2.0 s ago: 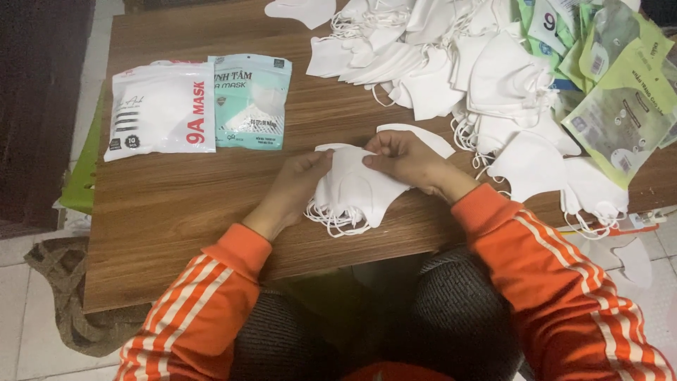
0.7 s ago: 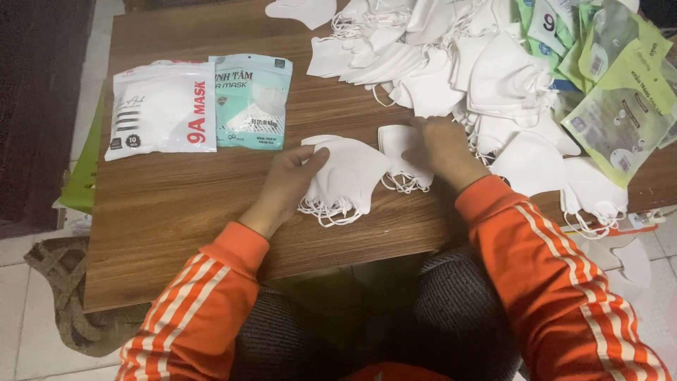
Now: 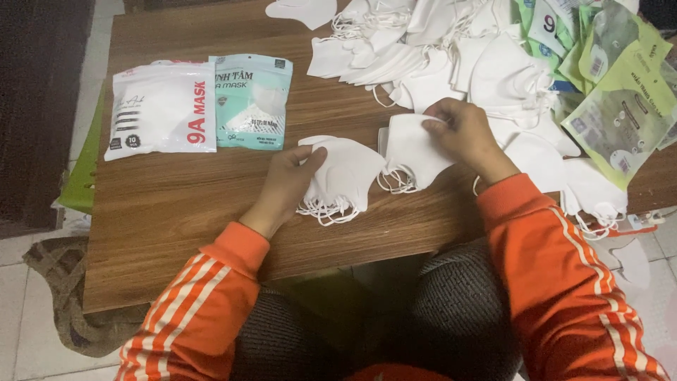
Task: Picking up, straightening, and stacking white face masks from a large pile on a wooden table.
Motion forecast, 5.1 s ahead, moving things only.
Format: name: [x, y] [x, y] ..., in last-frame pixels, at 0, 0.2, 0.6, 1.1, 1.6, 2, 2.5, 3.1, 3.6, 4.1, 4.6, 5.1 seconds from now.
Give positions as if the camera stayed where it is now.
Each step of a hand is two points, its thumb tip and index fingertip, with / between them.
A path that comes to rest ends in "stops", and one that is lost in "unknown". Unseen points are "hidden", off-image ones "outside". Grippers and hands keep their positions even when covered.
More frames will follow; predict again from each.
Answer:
white face mask: [418, 147] [412, 155] [415, 155] [417, 122] [362, 175] [359, 178] [359, 180] [349, 174] stops
white face mask: hidden hidden hidden [402, 133] [402, 133] [402, 133] [402, 133] [410, 152] [410, 158] [416, 152] [411, 154] [420, 141]
left hand: [326, 150]/[328, 149] [326, 150]/[328, 149] [326, 149]/[327, 148] [323, 150]/[325, 149] [329, 150]/[331, 150] [334, 146]/[337, 152] [341, 154]/[341, 156] [329, 149]/[332, 151] stops
right hand: [429, 121]/[428, 114] [421, 139]/[421, 123] [434, 149]/[440, 126] [440, 106]/[443, 95] [375, 156]/[371, 153] [372, 159]/[373, 158] [370, 162]/[370, 160] [422, 155]/[430, 136] [420, 153]/[424, 139] [434, 132]/[430, 121] [419, 155]/[425, 134] [432, 121]/[433, 113]

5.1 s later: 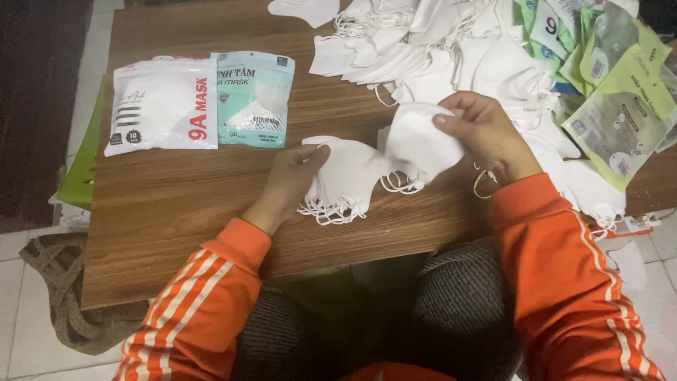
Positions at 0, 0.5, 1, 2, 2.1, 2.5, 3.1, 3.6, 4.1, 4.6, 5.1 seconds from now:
stack of white face masks: [342, 177] [348, 186] [353, 186] [335, 171] [337, 171] [342, 175] [341, 176] [346, 185] [350, 185] [348, 183] [345, 178]
white face mask: [423, 141] [366, 180] [365, 180] [345, 166] [346, 167] [350, 171] [348, 172] hidden hidden hidden hidden
white face mask: hidden [421, 141] [421, 141] [407, 153] [407, 153] [408, 154] [419, 129] [363, 180] [361, 181] [358, 178] [351, 174]
left hand: [329, 148]/[331, 149] [336, 151]/[340, 151] [350, 160]/[348, 157] [322, 145]/[321, 142] [322, 146]/[324, 145] [332, 149]/[333, 149] [333, 150]/[332, 149] [346, 154]/[341, 152] [353, 155]/[349, 155] [341, 155]/[338, 154] [323, 148]/[323, 135]
right hand: [434, 121]/[435, 112] [366, 158]/[367, 150] [367, 157]/[367, 153] [412, 150]/[416, 130] [410, 152]/[417, 128] [409, 154]/[420, 132] [426, 126]/[432, 115] [365, 169]/[367, 163] [361, 170]/[364, 166] [401, 135]/[406, 131] [406, 153]/[417, 131]

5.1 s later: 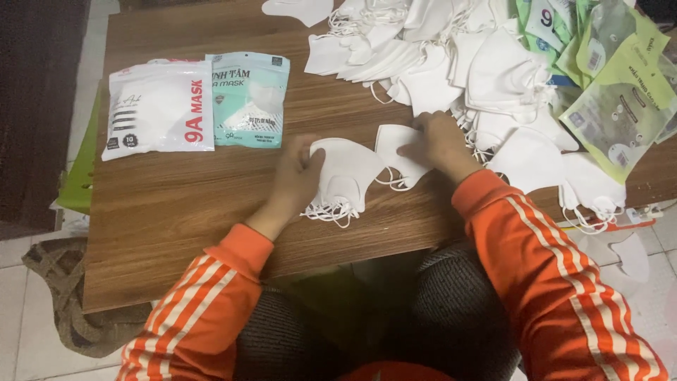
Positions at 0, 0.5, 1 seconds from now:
white face mask: [404, 152] [403, 149] [410, 123]
left hand: [318, 147]/[318, 134] [319, 155]/[337, 148] [321, 158]/[332, 148]
right hand: [404, 150]/[414, 128] [420, 132]/[417, 121] [446, 96]/[448, 90]

